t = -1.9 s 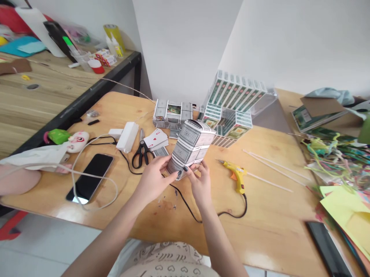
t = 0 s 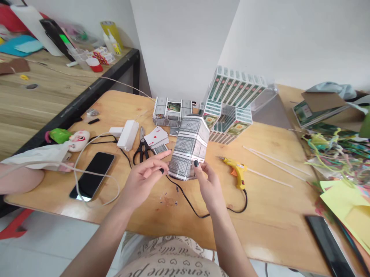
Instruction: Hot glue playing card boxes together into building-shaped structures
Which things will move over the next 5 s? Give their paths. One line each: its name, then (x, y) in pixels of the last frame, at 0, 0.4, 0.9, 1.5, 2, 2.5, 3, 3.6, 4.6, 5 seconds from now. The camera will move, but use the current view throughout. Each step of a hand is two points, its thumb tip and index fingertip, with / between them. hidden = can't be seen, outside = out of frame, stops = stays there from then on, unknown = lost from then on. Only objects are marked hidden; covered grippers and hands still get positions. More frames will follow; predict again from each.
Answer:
gray patterned playing-card box structure: (190, 148) (187, 153) (195, 156) (205, 159) (205, 159) (205, 159) (205, 159) (205, 159) (195, 157) (180, 153)
left hand: (164, 170)/(168, 170) (165, 166)/(169, 173) (174, 163)/(174, 165) (183, 166)/(181, 172) (183, 164)/(182, 170) (181, 162)/(180, 169) (170, 154)/(171, 157) (160, 152)/(164, 146) (187, 168)/(189, 168) (182, 167)/(184, 159)
right hand: (196, 163)/(194, 170) (204, 163)/(197, 166) (210, 164)/(207, 163) (189, 163)/(187, 169) (193, 161)/(186, 168) (184, 156)/(185, 164) (174, 152)/(176, 165) (170, 160)/(169, 158) (229, 161)/(221, 161) (189, 171)/(188, 156)

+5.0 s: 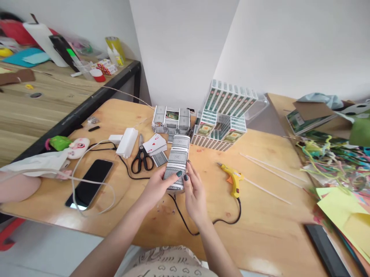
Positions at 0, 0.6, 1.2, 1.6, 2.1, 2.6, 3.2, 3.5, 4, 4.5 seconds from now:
gray patterned playing-card box structure: (177, 161) (174, 160) (177, 160) (176, 159) (177, 161) (179, 168) (196, 177) (195, 178) stops
left hand: (179, 174)/(181, 167) (178, 169)/(179, 165) (180, 169)/(179, 166) (176, 165)/(176, 164) (181, 165)/(182, 163) (188, 167)/(183, 157) (187, 172)/(189, 157) (184, 171)/(187, 156) (182, 176)/(184, 159) (179, 178)/(178, 164)
right hand: (186, 179)/(186, 163) (176, 188)/(181, 169) (178, 190)/(184, 176) (179, 191)/(180, 179) (183, 189)/(180, 185) (202, 172)/(202, 168) (212, 168)/(204, 165) (212, 167)/(200, 166) (212, 169)/(207, 170) (213, 168)/(206, 169)

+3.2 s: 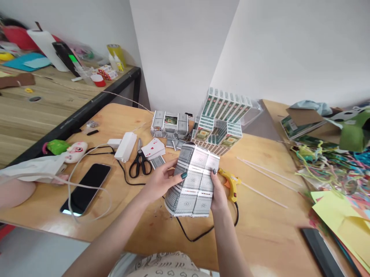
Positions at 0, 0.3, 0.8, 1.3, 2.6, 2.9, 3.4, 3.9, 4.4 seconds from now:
yellow hot glue gun: (231, 182) (231, 182) (231, 182) (231, 182) (231, 179) (233, 180) (224, 172) (218, 172) (221, 172)
left hand: (185, 176)/(187, 161) (183, 175)/(185, 160) (180, 180)/(182, 163) (177, 182)/(177, 168) (178, 184)/(182, 169) (178, 182)/(180, 168) (179, 181)/(180, 169) (182, 187)/(181, 167) (183, 184)/(182, 170)
right hand: (210, 172)/(202, 169) (209, 171)/(199, 170) (209, 173)/(205, 174) (210, 172)/(204, 173) (224, 184)/(235, 187) (229, 185)/(236, 185) (215, 178)/(220, 180) (205, 180)/(208, 177) (207, 181)/(211, 178)

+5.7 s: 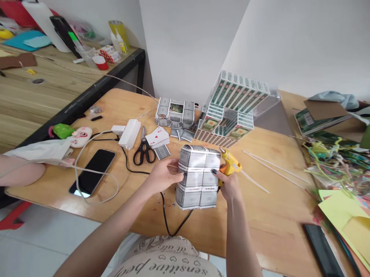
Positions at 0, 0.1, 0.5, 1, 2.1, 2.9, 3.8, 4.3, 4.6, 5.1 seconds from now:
yellow hot glue gun: (230, 162) (230, 162) (231, 163) (239, 168) (213, 186) (214, 183) (216, 177) (216, 177) (218, 181) (220, 169)
right hand: (214, 171)/(219, 169) (214, 171)/(219, 169) (214, 172)/(220, 169) (226, 168)/(226, 170) (219, 187)/(217, 176) (226, 185)/(218, 176) (223, 178)/(221, 169) (224, 178)/(220, 170) (226, 183)/(221, 174) (225, 173)/(224, 164)

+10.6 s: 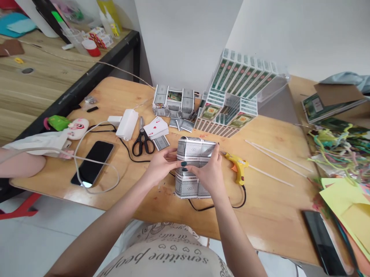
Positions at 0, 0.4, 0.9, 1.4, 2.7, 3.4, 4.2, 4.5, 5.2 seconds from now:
gray patterned playing-card box structure: (195, 166) (193, 165) (193, 165) (194, 165) (194, 165) (200, 162) (211, 130) stops
left hand: (187, 164)/(181, 151) (187, 161)/(183, 155) (186, 161)/(182, 157) (184, 163)/(183, 157) (185, 163)/(181, 156) (190, 160)/(186, 152) (196, 131)/(190, 116) (194, 130)/(189, 116) (196, 130)/(194, 115)
right hand: (186, 164)/(217, 144) (189, 164)/(210, 148) (184, 169)/(206, 151) (185, 170)/(206, 153) (187, 170)/(211, 152) (193, 166)/(216, 148) (201, 140)/(247, 118) (201, 140)/(245, 117) (199, 139)/(240, 114)

